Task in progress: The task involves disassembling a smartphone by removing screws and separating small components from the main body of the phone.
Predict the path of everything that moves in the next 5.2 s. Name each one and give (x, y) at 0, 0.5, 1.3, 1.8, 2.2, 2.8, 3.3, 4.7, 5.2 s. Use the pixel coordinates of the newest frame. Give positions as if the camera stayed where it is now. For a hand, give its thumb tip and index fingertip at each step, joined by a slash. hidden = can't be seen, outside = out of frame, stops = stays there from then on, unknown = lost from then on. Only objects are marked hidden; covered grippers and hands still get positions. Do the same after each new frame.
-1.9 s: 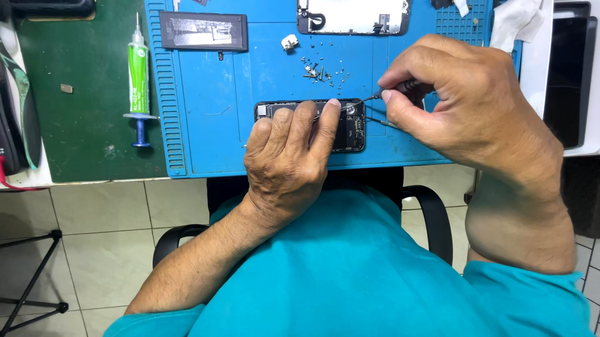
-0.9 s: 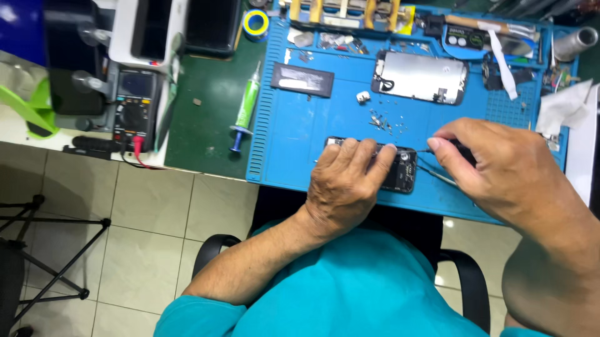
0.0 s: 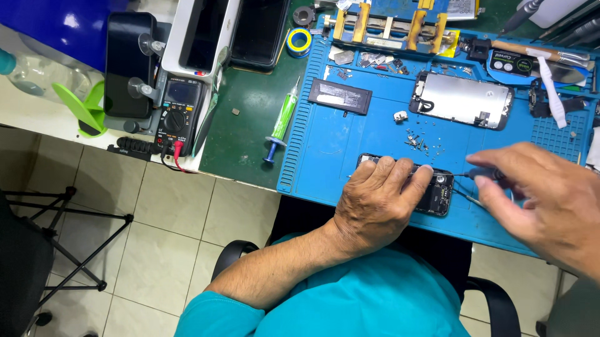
silver precision screwdriver: (487, 174) (492, 174) (495, 169) (493, 171) (497, 173) (497, 169) (499, 168) (511, 164) (509, 164)
left hand: (420, 173)/(422, 167) (414, 177)/(429, 167) (405, 176)/(429, 166) (404, 176)/(430, 164) (403, 175)/(430, 165) (404, 176)/(430, 166) stops
right hand: (480, 185)/(471, 161) (480, 177)/(475, 159) (492, 180)/(478, 148) (488, 178)/(482, 158) (489, 183)/(484, 157) (481, 176)/(479, 140) (488, 177)/(495, 124) (491, 161)/(569, 126) (486, 162)/(554, 128)

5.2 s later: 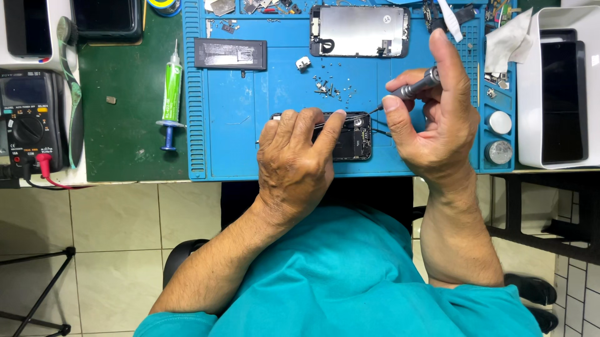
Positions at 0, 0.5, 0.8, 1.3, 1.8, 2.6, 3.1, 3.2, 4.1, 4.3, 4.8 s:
silver precision screwdriver: (409, 91) (412, 94) (413, 95) (446, 93) (486, 80) (490, 78) (488, 79) (487, 78) (496, 81) stops
metal tweezers: (319, 126) (316, 125) (316, 126) (316, 126) (318, 126) (295, 102) (292, 72) (291, 68) (297, 65) (300, 65) (292, 61)
left hand: (318, 130)/(339, 111) (313, 129)/(338, 112) (314, 128)/(338, 111) (311, 130)/(340, 112) (318, 124)/(345, 109) (298, 97)/(324, 84) (290, 72)/(315, 62) (288, 68)/(313, 58) (298, 65)/(318, 55) (299, 63)/(322, 52) (289, 59)/(313, 39)
right hand: (389, 94)/(439, 40) (394, 95)/(443, 43) (395, 95)/(447, 43) (433, 90)/(525, 46) (480, 77)/(582, 49) (481, 76)/(585, 45) (481, 75)/(574, 47) (481, 74)/(573, 45) (491, 76)/(578, 48) (496, 73)/(583, 50) (494, 75)/(571, 49)

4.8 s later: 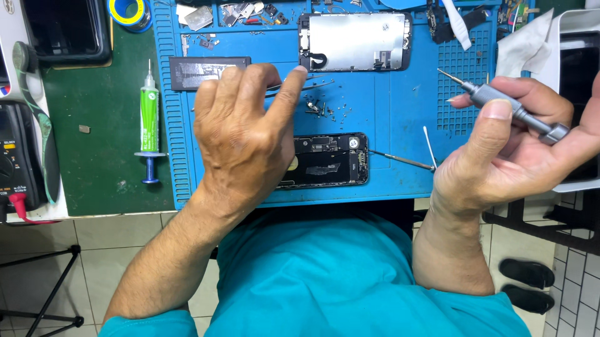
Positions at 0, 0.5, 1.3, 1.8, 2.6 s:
silver precision screwdriver: (506, 105) (500, 98) (364, 104) hidden hidden
metal tweezers: (275, 94) (245, 123) (238, 120) (240, 121) (239, 126)
left hand: (271, 92)/(298, 67) (242, 129)/(238, 99) (236, 125)/(233, 103) (239, 124)/(236, 105) (228, 135)/(245, 107)
right hand: (505, 101)/(598, 79) (511, 90)/(511, 90) (362, 94)/(330, 78) (350, 95)/(320, 80) (340, 101)/(316, 94)

